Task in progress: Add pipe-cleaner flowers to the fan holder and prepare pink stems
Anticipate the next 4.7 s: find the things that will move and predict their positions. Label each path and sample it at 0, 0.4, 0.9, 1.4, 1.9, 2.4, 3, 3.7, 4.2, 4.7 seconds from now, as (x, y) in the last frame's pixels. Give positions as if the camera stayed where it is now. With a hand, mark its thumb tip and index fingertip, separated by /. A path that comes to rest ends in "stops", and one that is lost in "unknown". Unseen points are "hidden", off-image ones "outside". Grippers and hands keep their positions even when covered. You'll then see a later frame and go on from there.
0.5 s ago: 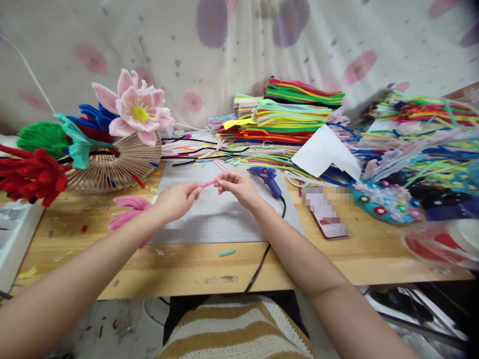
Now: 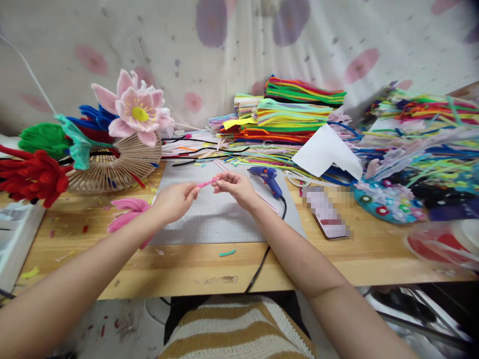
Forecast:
bright pink pipe-cleaner flower: (132, 216) (131, 215) (124, 211) (123, 211) (122, 209) (124, 208) (148, 206) (196, 157) hidden hidden
left hand: (198, 190)/(194, 199) (198, 191)/(194, 200) (195, 190)/(190, 194) (196, 190)/(189, 193) (194, 192)/(187, 195) (191, 198)/(189, 200) (199, 215)/(205, 213) (205, 190)/(207, 188) unknown
right hand: (216, 183)/(215, 179) (215, 182)/(214, 179) (212, 181)/(214, 180) (215, 186)/(214, 182) (213, 185)/(214, 183) (214, 194)/(214, 187) (213, 211)/(213, 207) (220, 182)/(219, 183) unknown

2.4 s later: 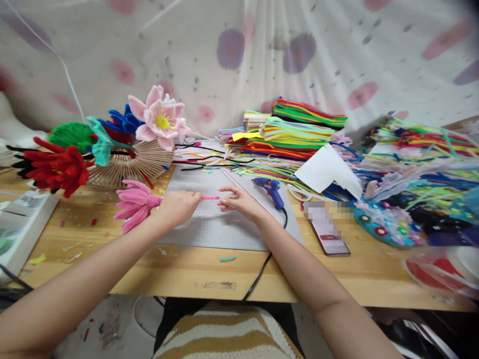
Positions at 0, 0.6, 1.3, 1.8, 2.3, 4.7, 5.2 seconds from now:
bright pink pipe-cleaner flower: (138, 203) (159, 204) (208, 163) hidden hidden (231, 182) (229, 182)
left hand: (198, 200)/(196, 203) (205, 217)/(210, 216) (212, 194)/(214, 192) unknown
right hand: (221, 199)/(220, 192) (218, 215)/(218, 211) (228, 188)/(226, 189) unknown

